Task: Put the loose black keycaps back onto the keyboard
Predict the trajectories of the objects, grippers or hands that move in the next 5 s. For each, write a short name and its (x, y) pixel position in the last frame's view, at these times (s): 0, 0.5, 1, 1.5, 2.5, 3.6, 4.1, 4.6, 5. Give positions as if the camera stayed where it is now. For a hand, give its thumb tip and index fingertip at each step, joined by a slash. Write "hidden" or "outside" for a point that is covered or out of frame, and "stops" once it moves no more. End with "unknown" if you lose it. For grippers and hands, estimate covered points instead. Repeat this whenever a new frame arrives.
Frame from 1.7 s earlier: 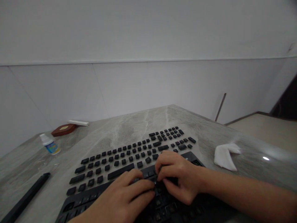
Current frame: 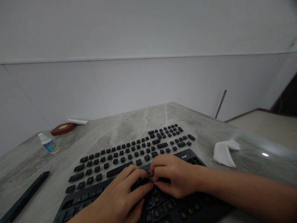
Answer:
right hand: (158, 182)/(155, 184) (159, 182)/(156, 185) (159, 182)/(154, 185) (159, 186)/(155, 187) (160, 186)/(160, 190) (162, 179)/(160, 183) (161, 180)/(160, 184) (161, 181)/(160, 184) (162, 170)/(161, 178)

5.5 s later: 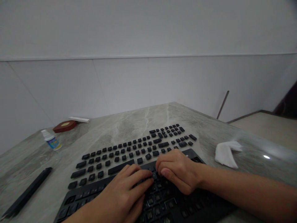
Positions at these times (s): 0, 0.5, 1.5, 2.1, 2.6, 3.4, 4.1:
left hand: (140, 192)/(158, 183) (140, 193)/(157, 182) (139, 193)/(158, 183) (142, 195)/(162, 184) (138, 190)/(154, 186) (140, 193)/(156, 189) (142, 190)/(155, 186)
right hand: (163, 172)/(162, 179) (165, 180)/(159, 184) (165, 182)/(162, 187) (160, 183)/(168, 189) (161, 175)/(168, 182) (158, 181)/(166, 186) (156, 155)/(161, 159)

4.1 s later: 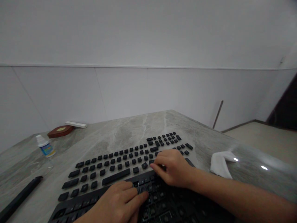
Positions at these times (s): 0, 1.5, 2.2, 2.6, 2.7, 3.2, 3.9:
wide black keycap: (149, 139) (151, 172) (155, 182) stops
left hand: (136, 202)/(150, 197) (135, 203)/(148, 196) (134, 206)/(152, 191) (136, 210)/(155, 196) (136, 212)/(155, 198) (134, 208)/(153, 194) (135, 207)/(154, 195)
right hand: (152, 164)/(157, 169) (152, 174)/(152, 172) (159, 187)/(158, 191) (162, 187)/(157, 189) (163, 186)/(158, 187) (162, 187)/(162, 192) (163, 186)/(162, 190)

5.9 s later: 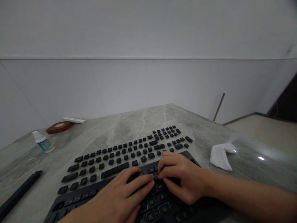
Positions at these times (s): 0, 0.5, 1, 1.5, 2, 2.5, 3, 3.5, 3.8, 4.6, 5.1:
left hand: (134, 200)/(158, 184) (133, 203)/(160, 187) (133, 207)/(161, 193) (133, 200)/(154, 183) (133, 204)/(159, 184) (134, 202)/(159, 185) (142, 220)/(149, 184) (137, 199)/(146, 182) (140, 214)/(156, 184) (145, 208)/(154, 182) (143, 208)/(154, 183)
right hand: (166, 180)/(161, 184) (166, 188)/(158, 189) (168, 196)/(163, 194) (164, 181)/(157, 184) (165, 182)/(158, 184) (166, 179)/(161, 182) (166, 180)/(160, 182) (164, 173)/(159, 176) (160, 133)/(159, 134) (151, 131)/(153, 129) (149, 130)/(151, 127)

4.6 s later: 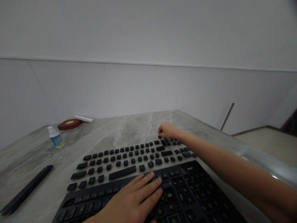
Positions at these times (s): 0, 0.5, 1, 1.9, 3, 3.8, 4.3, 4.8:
small black keycap: (160, 136) (157, 136) (155, 133) (173, 180) (175, 181) stops
left hand: (152, 217)/(162, 190) (150, 216)/(163, 191) (151, 215)/(162, 190) (145, 213)/(165, 192) (151, 209)/(163, 192) (151, 204)/(163, 192) (151, 200)/(163, 191) (151, 198)/(164, 191)
right hand: (158, 135)/(159, 133) (156, 134)/(157, 132) (154, 134)/(155, 132) (174, 183)/(177, 184) (178, 187)/(176, 181) (181, 186)/(176, 179) (181, 186)/(176, 180) (181, 186)/(178, 188)

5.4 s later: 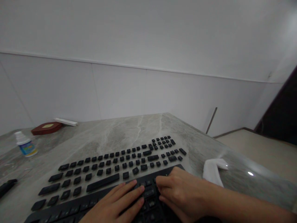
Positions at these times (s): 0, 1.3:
left hand: (132, 217)/(145, 202) outside/(146, 208)
right hand: (165, 205)/(170, 206) (166, 190)/(175, 198)

